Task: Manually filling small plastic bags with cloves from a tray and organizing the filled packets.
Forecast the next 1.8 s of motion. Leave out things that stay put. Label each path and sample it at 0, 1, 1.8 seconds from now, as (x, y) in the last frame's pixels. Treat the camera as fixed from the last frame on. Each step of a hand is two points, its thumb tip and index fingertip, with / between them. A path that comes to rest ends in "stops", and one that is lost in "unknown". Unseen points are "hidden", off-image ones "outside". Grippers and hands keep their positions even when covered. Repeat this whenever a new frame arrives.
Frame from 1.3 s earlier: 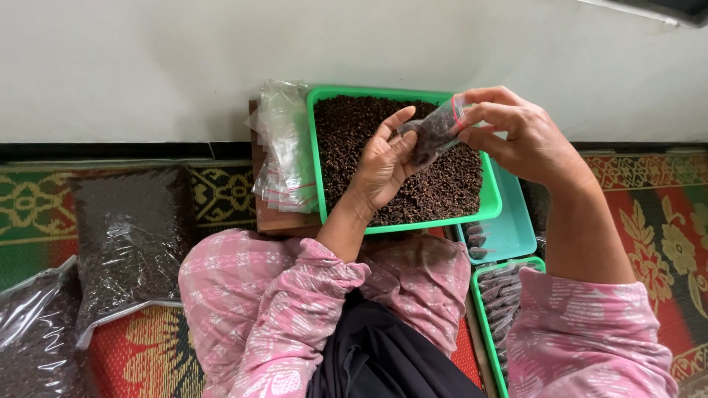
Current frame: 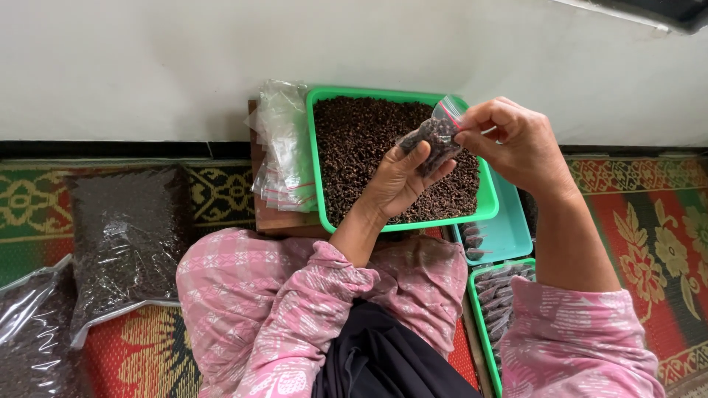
small zip bag of cloves: (435, 135) (440, 147) (417, 154)
left hand: (428, 145)/(434, 129) (448, 135)/(443, 129) (419, 137)/(412, 142)
right hand: (457, 136)/(464, 125) (453, 141)/(457, 109) (436, 145)/(439, 124)

